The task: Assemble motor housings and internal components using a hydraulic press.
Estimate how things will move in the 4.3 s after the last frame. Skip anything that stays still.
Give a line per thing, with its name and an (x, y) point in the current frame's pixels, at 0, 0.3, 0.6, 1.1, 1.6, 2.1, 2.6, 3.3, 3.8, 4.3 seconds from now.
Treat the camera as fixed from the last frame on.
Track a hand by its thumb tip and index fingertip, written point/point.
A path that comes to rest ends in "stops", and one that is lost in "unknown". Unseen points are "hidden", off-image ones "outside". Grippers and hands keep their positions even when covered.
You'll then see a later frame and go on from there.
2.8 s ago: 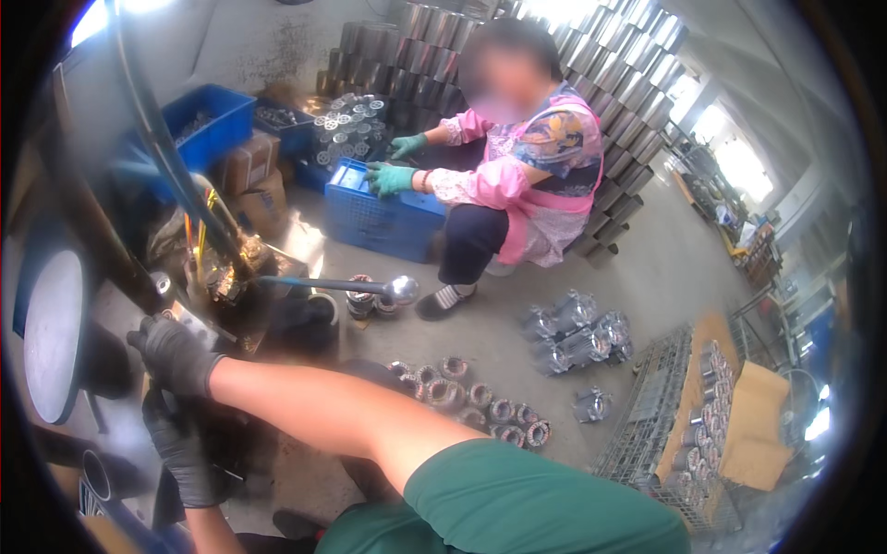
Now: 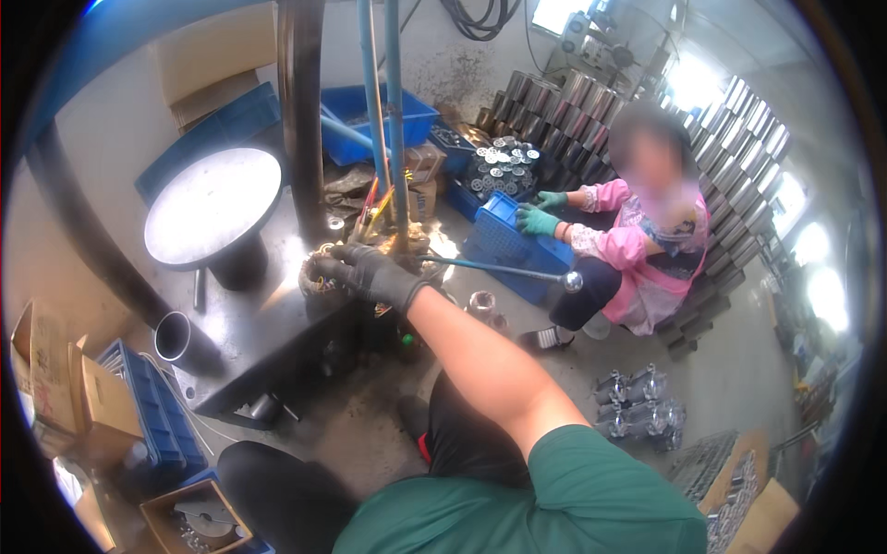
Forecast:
copper-wound motor stator: (323, 274) (316, 270) (321, 274) (321, 274) (321, 274) (321, 274) (321, 274) (309, 280) (297, 278) (368, 215)
cast aluminium motor housing: hidden hidden hidden (152, 451) (315, 278) (267, 312) (254, 322) (250, 327) (241, 327) (302, 307)
left hand: (256, 349)/(255, 337) (232, 363)/(232, 349) (227, 337)/(231, 319) (222, 329)/(235, 303) (249, 317)/(263, 297) (274, 345)/(201, 299) (272, 343)/(206, 313) (262, 355)/(201, 323) (254, 352)/(193, 313) (304, 329)/(245, 287)
right hand: (319, 266)/(327, 259) (331, 262)/(317, 259) (321, 249)/(321, 240) (273, 299)/(247, 290) (362, 237)/(313, 249) (296, 342)/(290, 266) (338, 286)/(326, 229) (299, 307)/(293, 255) (313, 241)/(299, 244) (350, 212)/(353, 184)

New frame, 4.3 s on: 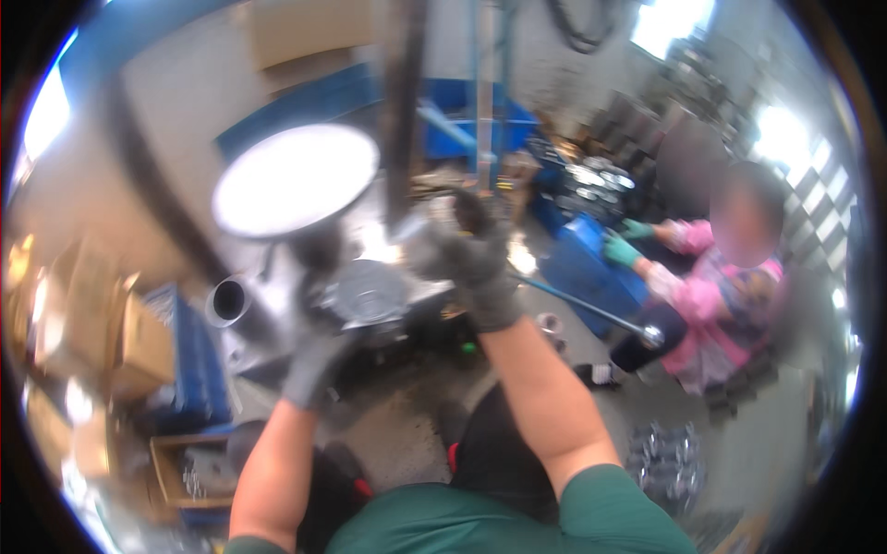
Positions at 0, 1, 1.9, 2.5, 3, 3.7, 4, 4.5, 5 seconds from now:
copper-wound motor stator: (455, 224) (371, 274) (370, 274) (370, 274) (388, 269) (369, 276) (365, 279) (368, 292) (388, 330)
cast aluminium motor housing: (367, 302) (376, 297) (363, 301) (363, 299) (373, 294) (362, 299) (359, 306) (362, 309) (379, 343)
left hand: (365, 324)/(312, 270) (400, 316)/(344, 262) (395, 319)/(348, 263) (403, 323)/(348, 266) (399, 323)/(347, 268) (396, 325)/(350, 265) (392, 331)/(346, 269) (393, 332)/(342, 271) (394, 358)/(331, 315)
right hand: (437, 219)/(445, 190) (370, 285)/(356, 236) (367, 288)/(359, 244) (368, 287)/(365, 243) (368, 247)/(365, 217) (361, 281)/(365, 247) (363, 281)/(363, 252) (371, 280)/(367, 251) (422, 253)/(401, 239)

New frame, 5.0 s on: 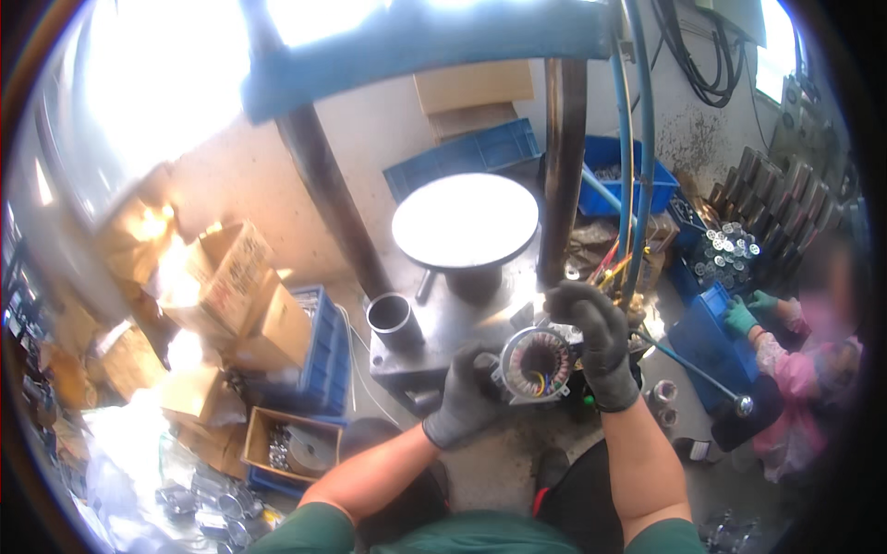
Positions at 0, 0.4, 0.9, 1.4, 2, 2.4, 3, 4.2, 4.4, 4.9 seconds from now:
copper-wound motor stator: (536, 364) (464, 133) (451, 134) (456, 132) (456, 132) (456, 132) hidden hidden hidden hidden
cast aluminium motor housing: (524, 374) (474, 176) (462, 180) stops
steel pressing sleeve: (394, 321) (394, 321) (394, 321) (395, 319) (384, 265) (428, 108) (449, 112) stops
left hand: (530, 392)/(488, 341) (463, 185)/(407, 148) (460, 166)/(410, 151) (401, 310)/(355, 285) (414, 275)/(367, 245) (453, 108)/(426, 86) (466, 107)/(444, 105) (475, 123)/(434, 116) (468, 140)/(427, 126) (484, 149)/(437, 129)
right hand: (581, 303)/(565, 287) (547, 310)/(542, 297) (514, 362)/(506, 345) (530, 382)/(522, 373) (517, 385)/(512, 377) (513, 385)/(507, 378) (518, 388)/(511, 380) (517, 390)/(513, 378) (516, 390)/(511, 380) (516, 160)/(509, 150)

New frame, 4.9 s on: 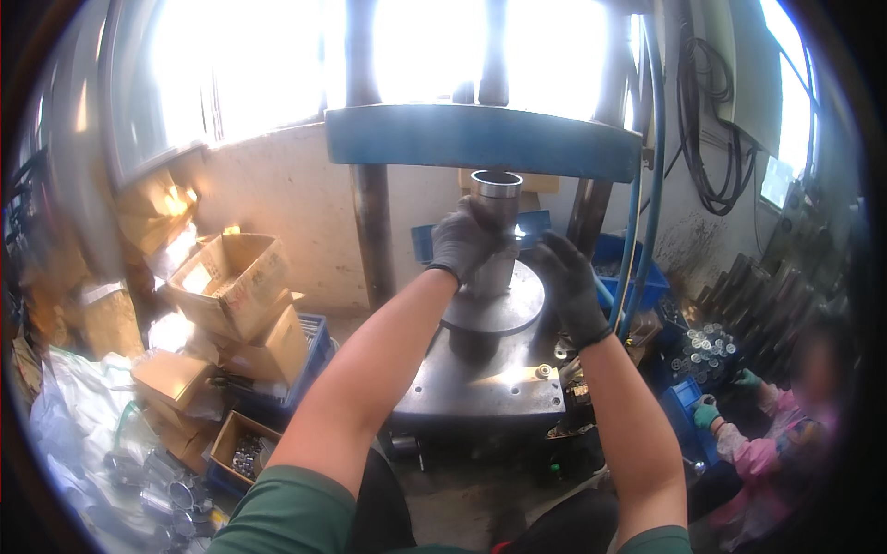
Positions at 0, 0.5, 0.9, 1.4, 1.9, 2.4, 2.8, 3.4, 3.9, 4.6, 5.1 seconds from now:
press lever with ball knob: hidden hidden hidden hidden (631, 424) (636, 438) (630, 459) (633, 456) (636, 452) (657, 400) (638, 427)
left hand: (512, 237)/(476, 209) (525, 244)/(477, 212) (516, 243)/(478, 216) (527, 219)/(477, 192) (518, 216)/(482, 207) (511, 216)/(466, 207) (516, 218)/(474, 214) (515, 213)/(466, 209) (516, 210)/(471, 208) (513, 216)/(463, 207) (513, 214)/(463, 208)
right hand: (538, 253)/(533, 242) (518, 167)/(504, 173) (519, 171)/(497, 177) (542, 189)/(530, 194) (644, 463)/(646, 442) (638, 489)/(643, 482) (627, 524)/(636, 523) (638, 519)/(646, 519) (644, 514)/(646, 508) (706, 352)/(705, 340) (669, 460)/(663, 444)

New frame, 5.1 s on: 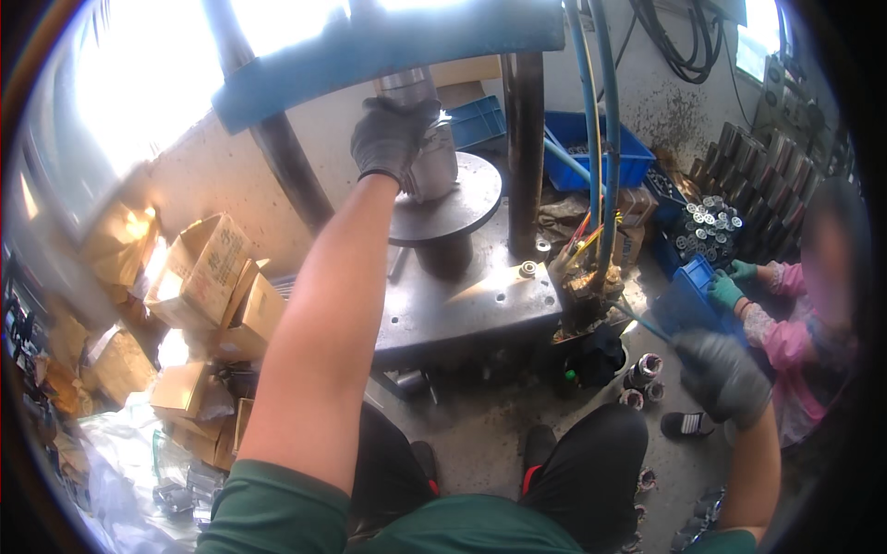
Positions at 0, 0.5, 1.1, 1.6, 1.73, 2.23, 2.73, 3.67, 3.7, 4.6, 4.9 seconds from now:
press lever with ball knob: (649, 325) (648, 335) (657, 343) (657, 351) (654, 340) (666, 287) (665, 329) (659, 340) (657, 347) stops
left hand: (442, 103)/(389, 115) (440, 105)/(386, 118) (439, 94)/(388, 120) (446, 92)/(396, 121) (443, 94)/(393, 122) (431, 118)/(390, 122) (444, 133)/(367, 116) (443, 154)/(396, 148) stops
right hand: (694, 362)/(684, 343) (675, 401)/(668, 386) (676, 412)/(668, 399) (675, 427)/(671, 412) (677, 416)/(673, 395) (707, 211)/(704, 194) (707, 346)/(703, 330) (689, 412)/(684, 407) (690, 412)/(684, 408) (679, 424)/(681, 416) (676, 430)/(683, 426)

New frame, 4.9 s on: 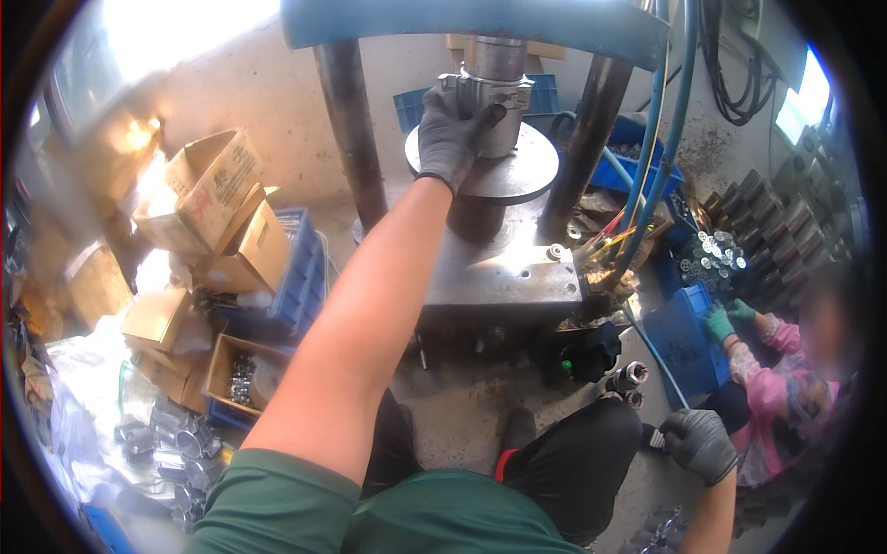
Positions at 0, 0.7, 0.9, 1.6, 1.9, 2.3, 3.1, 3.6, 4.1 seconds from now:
right hand: (663, 436)/(669, 434) (671, 431)/(672, 424) (675, 423)/(672, 414) stops

